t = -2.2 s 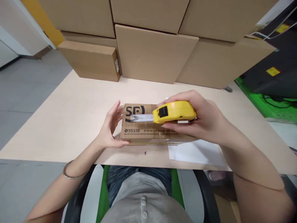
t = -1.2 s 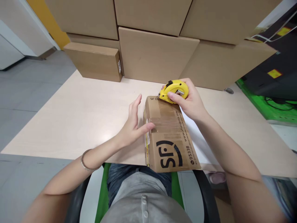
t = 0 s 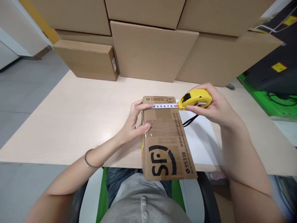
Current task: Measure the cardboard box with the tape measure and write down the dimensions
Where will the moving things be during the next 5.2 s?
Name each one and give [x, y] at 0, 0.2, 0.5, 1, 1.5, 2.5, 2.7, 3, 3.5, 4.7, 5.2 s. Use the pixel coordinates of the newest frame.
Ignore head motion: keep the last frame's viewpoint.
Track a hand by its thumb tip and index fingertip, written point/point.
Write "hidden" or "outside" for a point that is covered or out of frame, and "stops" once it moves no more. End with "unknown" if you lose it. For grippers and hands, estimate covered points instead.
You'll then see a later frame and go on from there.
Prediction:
SF Express cardboard box: [166, 136] [166, 137] [147, 133] [141, 139] [146, 134] stops
yellow tape measure: [196, 99] [196, 99] [180, 97] [146, 124] [144, 119] stops
black pen: [178, 132] [178, 132] [178, 132] [178, 132] [178, 132] [207, 153] [206, 153] [204, 151] stops
left hand: [149, 126]/[153, 107] [148, 126]/[149, 100] [131, 122]/[127, 95] [119, 121]/[128, 119] [125, 126]/[130, 116] stops
right hand: [184, 109]/[187, 95] [184, 108]/[188, 95] [170, 103]/[176, 89] [136, 130]/[143, 113] [178, 110]/[186, 120] [176, 150]/[184, 152] [176, 151]/[184, 153] [175, 151]/[184, 156] stops

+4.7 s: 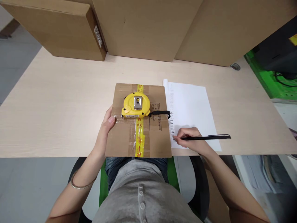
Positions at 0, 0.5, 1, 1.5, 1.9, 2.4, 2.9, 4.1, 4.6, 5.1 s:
SF Express cardboard box: [139, 121] [139, 122] [139, 122] [139, 122] [139, 122] [139, 122] [139, 121] [138, 125] [133, 107] [150, 112]
yellow tape measure: [136, 105] [136, 105] [136, 105] [136, 105] [136, 105] [136, 105] [136, 105] [142, 99] [180, 63] [224, 120]
black pen: [204, 138] [203, 137] [203, 137] [203, 138] [204, 137] [204, 138] [193, 112] [180, 125] [180, 125] hidden
left hand: [112, 114]/[119, 105] [112, 114]/[119, 105] [112, 114]/[119, 107] [113, 114]/[119, 106] [113, 114]/[119, 106] [112, 114]/[119, 106] [112, 114]/[119, 105] [121, 162]/[107, 127] [113, 134]/[103, 117] [98, 107]/[113, 83]
right hand: [172, 138]/[181, 143] [172, 138]/[181, 143] [172, 138]/[180, 143] [172, 138]/[181, 143] [173, 138]/[182, 143] [172, 138]/[181, 143] [180, 118]/[195, 130] [137, 114]/[137, 89] [162, 69]/[167, 65] [211, 126]/[217, 112]

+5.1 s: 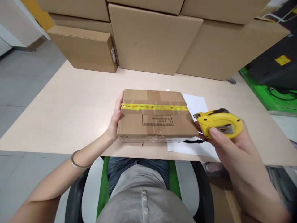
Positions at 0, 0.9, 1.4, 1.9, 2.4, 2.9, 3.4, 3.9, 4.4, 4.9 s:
SF Express cardboard box: [155, 115] [154, 128] [153, 123] [154, 123] [154, 123] [154, 125] [153, 123] [156, 111] [155, 120] [156, 112]
yellow tape measure: [220, 125] [125, 105] [194, 107] [201, 110] [204, 109] [160, 97] [195, 107] [226, 119] [120, 92] [192, 97]
left hand: [114, 109]/[125, 91] [127, 118]/[128, 102] [128, 119]/[132, 105] [127, 119]/[132, 104] [126, 120]/[125, 98] [127, 120]/[128, 100] [123, 107]/[139, 109] [128, 129]/[126, 92] [128, 138]/[113, 97] [127, 138]/[118, 104]
right hand: [209, 130]/[213, 117] [120, 110]/[112, 100] [185, 114]/[185, 101] [192, 117]/[193, 103] [194, 115]/[194, 100] [150, 110]/[149, 91] [193, 102]/[194, 113] [221, 116]/[216, 118] [117, 99]/[105, 87] [183, 108]/[182, 91]

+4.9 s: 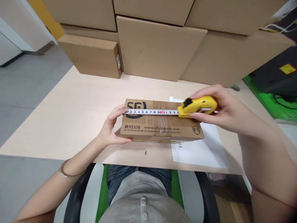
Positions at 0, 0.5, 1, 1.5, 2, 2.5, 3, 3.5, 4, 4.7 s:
SF Express cardboard box: [161, 121] [159, 120] [159, 121] [151, 119] [162, 130] [160, 136] [161, 131] [157, 131] [139, 128] [146, 129]
yellow tape measure: [198, 107] [218, 113] [209, 101] [196, 97] [181, 85] [150, 90] [196, 97] [193, 88] [155, 109] [145, 121]
left hand: [131, 146]/[123, 112] [132, 144]/[124, 112] [131, 146]/[115, 97] [129, 150]/[128, 124] [137, 125]/[134, 94] [145, 114]/[150, 94] [144, 113]/[151, 98] [141, 111]/[136, 84] [122, 110]/[130, 112] [132, 118]/[135, 113]
right hand: [189, 118]/[189, 101] [208, 121]/[214, 105] [196, 114]/[202, 85] [191, 96]/[191, 91] [176, 87]/[177, 81] [143, 99]/[138, 78] [186, 104]/[191, 89] [187, 92]/[194, 73] [155, 103]/[152, 100] [177, 96]/[173, 102]

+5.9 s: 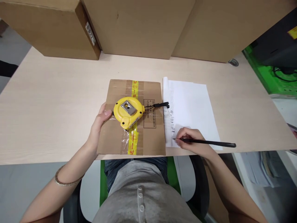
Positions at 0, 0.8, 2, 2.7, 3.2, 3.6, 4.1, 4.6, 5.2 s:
SF Express cardboard box: [133, 118] [133, 118] [133, 118] [133, 118] [133, 117] [133, 119] [136, 119] [131, 124] [125, 112]
yellow tape measure: [129, 111] [129, 111] [129, 111] [129, 111] [129, 111] [129, 111] [129, 111] [135, 113] [170, 68]
black pen: [207, 142] [206, 144] [207, 144] [207, 144] [209, 131] [187, 112] [171, 109] stops
left hand: [113, 107]/[115, 106] [112, 107]/[116, 104] [112, 109]/[114, 107] [113, 108]/[113, 109] [113, 108]/[113, 112] [113, 108]/[115, 105] [109, 106]/[117, 100] [119, 162]/[99, 139] [116, 158]/[93, 128]
right hand: [174, 140]/[180, 142] [175, 141]/[180, 145] [176, 141]/[181, 146] [175, 141]/[181, 146] [180, 132]/[189, 140] [177, 116]/[194, 129] [155, 109]/[156, 100] [130, 132]/[128, 105] [158, 64]/[161, 69]

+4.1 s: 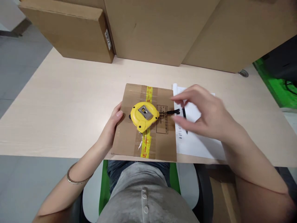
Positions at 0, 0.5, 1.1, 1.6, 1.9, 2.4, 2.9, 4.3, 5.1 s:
SF Express cardboard box: [146, 123] [144, 128] [138, 115] [154, 115] [153, 117] [154, 124] [152, 118] [154, 119] [160, 114]
yellow tape measure: [144, 116] [150, 117] [185, 77] [235, 132] [220, 123] [120, 99] [205, 101] [179, 86] hidden
left hand: [123, 108]/[129, 103] [128, 163]/[114, 139] [127, 159]/[107, 128] [98, 94]/[121, 87] [126, 116]/[121, 88] [126, 116]/[125, 93] [125, 118]/[129, 95] [124, 118]/[123, 90] [117, 133]/[108, 72]
right hand: [169, 115]/[169, 106] [143, 135]/[142, 108] [174, 72]/[175, 76] [213, 130]/[213, 123] [202, 124]/[214, 120] [115, 106]/[105, 94] [191, 109]/[196, 94] [162, 96]/[173, 79] unknown

